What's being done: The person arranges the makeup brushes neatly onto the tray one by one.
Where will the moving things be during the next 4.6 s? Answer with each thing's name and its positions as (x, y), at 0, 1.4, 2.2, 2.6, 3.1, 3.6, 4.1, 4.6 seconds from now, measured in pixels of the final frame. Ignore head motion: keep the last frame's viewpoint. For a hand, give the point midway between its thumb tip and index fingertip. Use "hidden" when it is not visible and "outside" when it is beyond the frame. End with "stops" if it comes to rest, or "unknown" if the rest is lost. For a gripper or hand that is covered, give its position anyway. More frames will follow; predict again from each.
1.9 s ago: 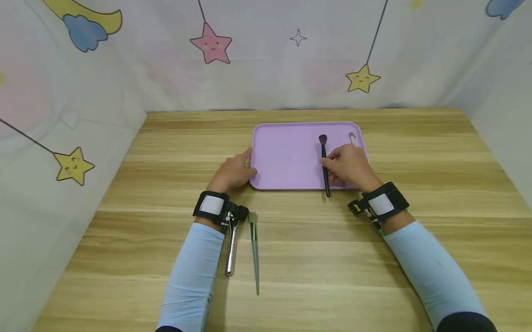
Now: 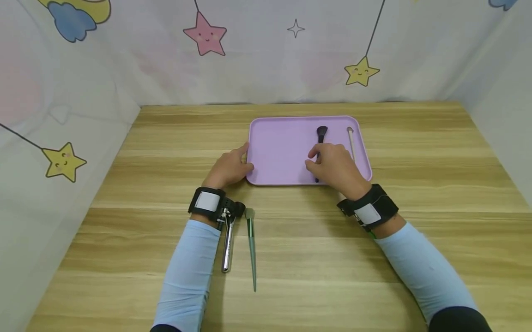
right hand: (303, 162) (275, 181) (266, 199) (262, 207) (257, 219) (255, 226) (252, 234) (250, 242)

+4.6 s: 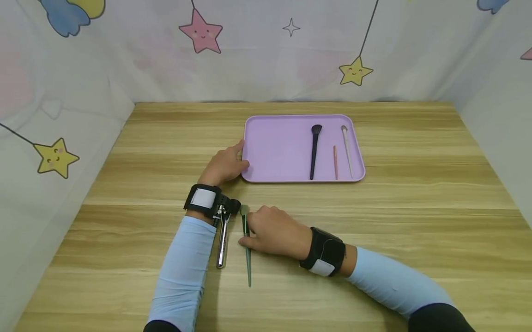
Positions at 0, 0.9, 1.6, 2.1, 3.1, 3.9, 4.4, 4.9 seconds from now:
green makeup brush: (247, 244) (274, 214) (279, 188) (280, 182) (285, 174) (288, 167) (291, 163) (290, 160)
right hand: (245, 238) (271, 215) (272, 182) (272, 175) (277, 168) (281, 160) (284, 156) (286, 156)

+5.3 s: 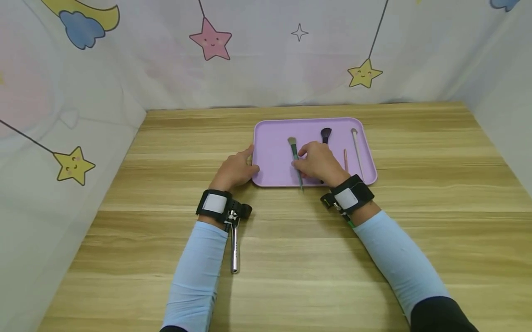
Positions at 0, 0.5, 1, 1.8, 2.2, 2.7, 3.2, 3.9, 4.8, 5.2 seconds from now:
silver flat makeup brush: (235, 241) (235, 241) (235, 241) (235, 241) (235, 241) (235, 241) (235, 241) (235, 240) (257, 235) (271, 226)
right hand: (292, 160) (293, 161) (285, 162) (267, 177) (263, 187) (256, 205) (251, 219) (242, 235) (256, 235) (274, 225)

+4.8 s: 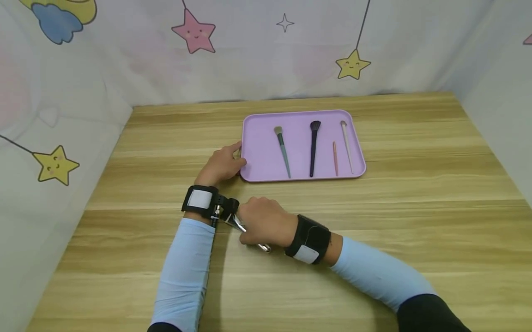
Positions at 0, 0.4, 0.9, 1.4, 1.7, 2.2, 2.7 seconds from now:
silver flat makeup brush: (245, 231) (259, 222) (262, 178) (265, 168) (265, 167) (264, 164) (258, 161)
right hand: (244, 231) (261, 221) (261, 185) (262, 172) (260, 172) (258, 169) (253, 166)

